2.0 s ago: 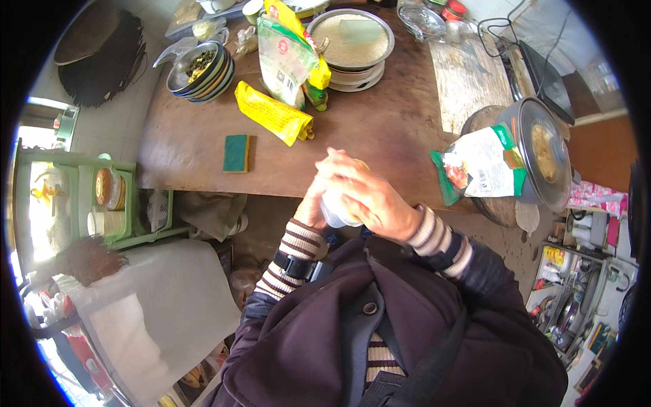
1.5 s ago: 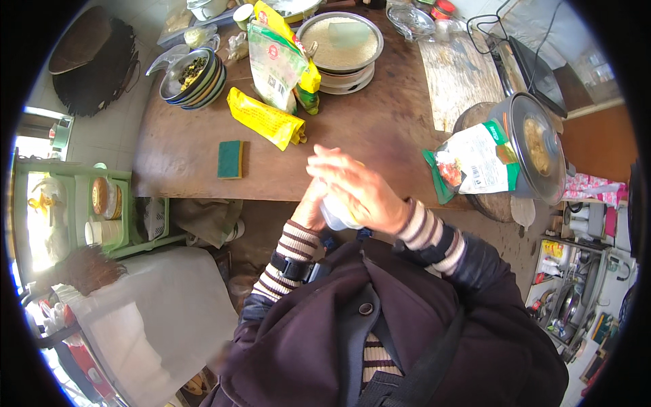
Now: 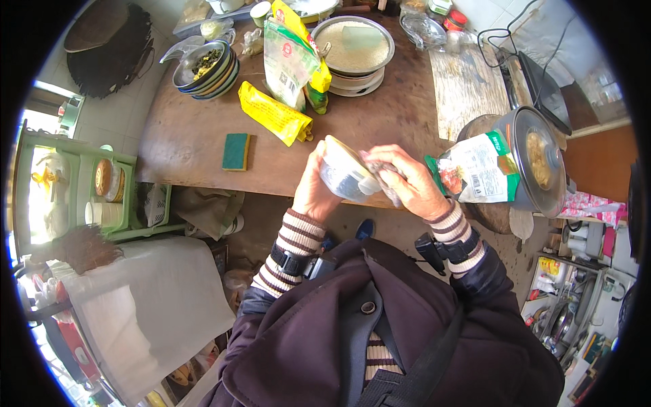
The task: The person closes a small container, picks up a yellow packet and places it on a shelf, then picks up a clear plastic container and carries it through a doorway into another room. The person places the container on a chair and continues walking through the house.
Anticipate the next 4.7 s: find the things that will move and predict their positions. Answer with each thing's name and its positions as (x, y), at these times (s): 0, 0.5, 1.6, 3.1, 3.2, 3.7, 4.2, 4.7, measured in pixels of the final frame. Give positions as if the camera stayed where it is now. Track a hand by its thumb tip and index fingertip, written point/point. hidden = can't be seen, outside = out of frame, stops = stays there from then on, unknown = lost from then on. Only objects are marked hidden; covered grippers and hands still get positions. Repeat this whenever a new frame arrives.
small clear container with yellow-rimmed lid: (348, 171) (356, 169) (365, 211) (321, 164) (331, 171) (338, 166) (337, 159) (360, 159)
grey-pink cleaning rag: (384, 177) (386, 150) (399, 175) (370, 189) (379, 174) (360, 174) (384, 163) (393, 177)
left hand: (313, 143)/(338, 139) (328, 149)/(349, 142) (367, 252)/(361, 149) (294, 152)/(325, 140) (303, 156)/(335, 147) (313, 153)/(340, 148) (311, 147)/(333, 137) (324, 155)/(336, 139)
right hand: (386, 170)/(374, 158) (399, 138)/(391, 127) (384, 167)/(389, 167) (370, 166)/(371, 165) (380, 142)/(379, 142) (363, 163)/(371, 157) (386, 151)/(391, 147) (395, 142)/(392, 140)

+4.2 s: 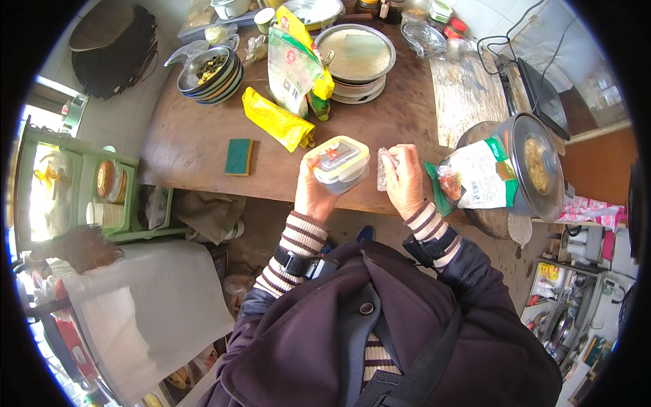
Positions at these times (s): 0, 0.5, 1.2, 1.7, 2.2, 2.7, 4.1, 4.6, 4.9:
small clear container with yellow-rimmed lid: (339, 165) (361, 166) (351, 170) (350, 166) (328, 176) (326, 176) (320, 174) (341, 178) (343, 180)
grey-pink cleaning rag: (384, 169) (394, 183) (367, 179) (386, 172) (413, 192) (399, 205) (343, 223) (358, 221) (362, 219)
left hand: (314, 153)/(335, 144) (327, 161)/(338, 145) (343, 179)/(350, 160) (343, 173)/(338, 155) (336, 197)/(306, 166) (321, 203)/(308, 157) (303, 180)/(304, 173) (322, 186)/(323, 176) (277, 137)/(279, 120)
right hand: (387, 158)/(392, 154) (395, 149)/(393, 147) (370, 187)/(365, 182) (388, 181)/(385, 177) (411, 179)/(413, 175) (400, 190)/(403, 188) (334, 196)/(337, 197) (358, 195)/(356, 201) (363, 195)/(360, 199)

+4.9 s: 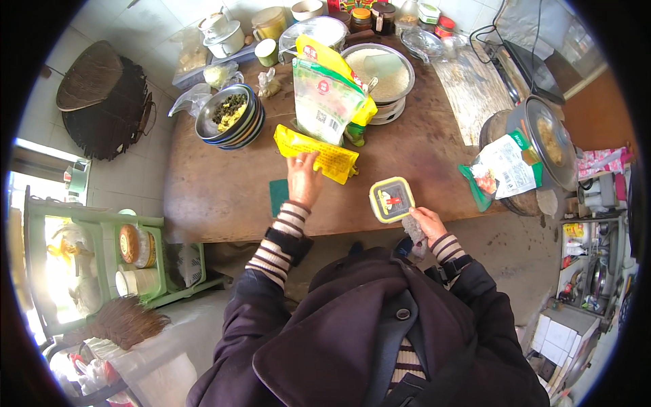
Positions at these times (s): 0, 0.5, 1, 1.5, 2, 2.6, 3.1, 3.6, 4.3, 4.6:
small clear container with yellow-rimmed lid: (392, 199) (424, 188) stops
grey-pink cleaning rag: (414, 232) (429, 230) (434, 234) (433, 238) (438, 241) (446, 246) (449, 249) (451, 253) (446, 238) (470, 209)
folded yellow packet: (318, 155) (317, 160) (302, 167) (296, 168) (314, 158) stops
clipped-together yellow and clear-green food bags: (330, 96) (330, 96) (330, 96) (330, 96) (330, 96) (325, 100) (325, 103) (333, 103) (394, 108) (441, 120)
left hand: (318, 171)/(318, 154) (298, 153)/(309, 143) (283, 161)/(290, 156) (278, 167)/(286, 153) (294, 112)/(296, 93) (297, 77)/(287, 50) (301, 76)/(303, 64) (309, 76)/(311, 66) (372, 83)/(373, 68) (435, 100)/(438, 87)
right hand: (411, 209)/(407, 213) (437, 205)/(430, 209) (440, 207)/(430, 215) (439, 212)/(431, 218) (444, 219)/(435, 225) (454, 228)/(446, 232) (457, 231)/(450, 236) (459, 235)/(452, 239) (454, 238)/(451, 222) (473, 225)/(487, 202)

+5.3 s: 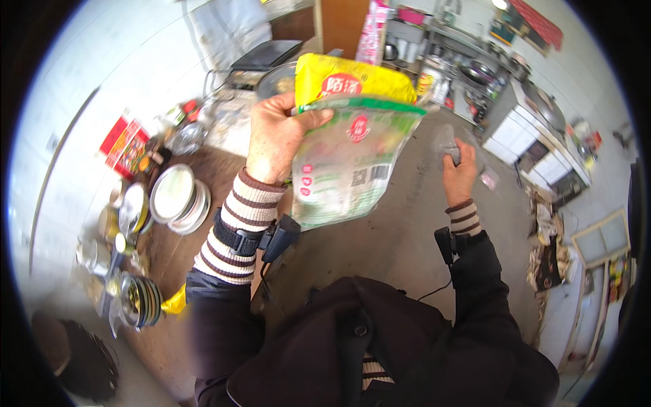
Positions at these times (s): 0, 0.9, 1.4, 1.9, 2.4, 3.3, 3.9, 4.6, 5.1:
grey-pink cleaning rag: (448, 148) (487, 216) (505, 236) (516, 249) (529, 250) (519, 267) (557, 255) (580, 250) (574, 267)
clipped-together yellow and clear-green food bags: (349, 140) (499, 174) (529, 192) (537, 209) (553, 224) (558, 230) (560, 242) (551, 259) (551, 261)
left hand: (331, 115)/(330, 99) (513, 153)/(518, 144) (544, 166)/(549, 162) (555, 190)/(559, 184) (571, 209)/(574, 203) (574, 209)/(577, 207) (571, 225)/(573, 225) (565, 252)/(568, 251) (564, 253)/(567, 253)
right hand: (446, 151)/(451, 133) (495, 235)/(500, 219) (506, 253)/(516, 239) (515, 265)/(525, 251) (525, 266)/(535, 252) (522, 274)/(525, 262) (551, 260)/(558, 257) (573, 266)/(577, 263) (572, 276)/(577, 271)

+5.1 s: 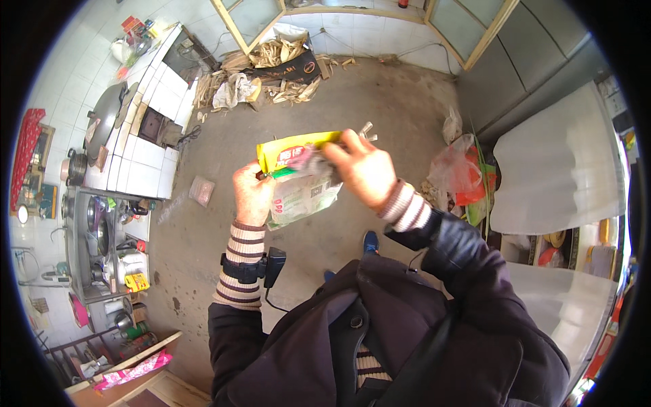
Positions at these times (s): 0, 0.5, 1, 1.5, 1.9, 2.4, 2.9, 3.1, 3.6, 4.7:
grey-pink cleaning rag: (317, 163) (422, 138) (314, 169) (340, 172) (393, 178) (358, 141) (407, 84) (414, 57) hidden hidden
clipped-together yellow and clear-green food bags: (302, 180) (308, 186) (307, 201) (307, 170) (300, 140) (338, 74) (375, 20) (380, 9) (386, 1) outside
left hand: (287, 172)/(284, 160) (265, 175)/(260, 174) (253, 175)/(256, 172) (255, 141)/(250, 136) (253, 123)/(253, 101) (307, 58)/(307, 45) (358, 12)/(363, 3) (366, 1)/outside outside outside
right hand: (337, 164)/(327, 152) (433, 149)/(430, 132) (333, 182)/(325, 172) (352, 185)/(346, 179) (390, 166)/(390, 170) (363, 130)/(357, 129) (396, 64)/(410, 57) (404, 44)/(412, 38) (413, 23)/(412, 22) (418, 6)/(419, 6)

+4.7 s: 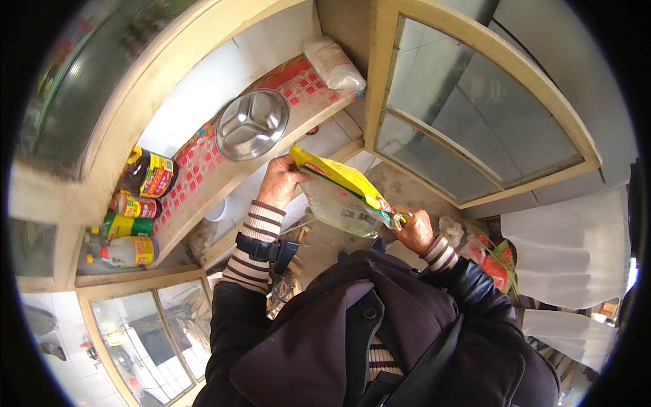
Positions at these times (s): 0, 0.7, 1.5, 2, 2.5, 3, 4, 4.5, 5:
grey-pink cleaning rag: hidden hidden hidden hidden hidden (367, 213) (336, 177) hidden hidden
clipped-together yellow and clear-green food bags: (343, 194) (361, 173) (363, 177) (356, 172) (351, 170) (348, 162) (344, 143) (340, 144) (346, 133)
left hand: (309, 176)/(313, 161) (332, 153)/(335, 142) (348, 152)/(351, 144) (345, 148)/(348, 140) (341, 148)/(343, 137) (338, 140)/(336, 129) (321, 122)/(312, 119) (313, 143)/(298, 134) (335, 159)/(322, 151)
right hand: (390, 222)/(389, 216) (393, 203)/(395, 197) (385, 207)/(385, 204) (374, 204)/(374, 201) (369, 200)/(368, 196) (363, 185)/(365, 192) (343, 156)/(339, 158) (352, 153)/(350, 155) (351, 146)/(350, 145)

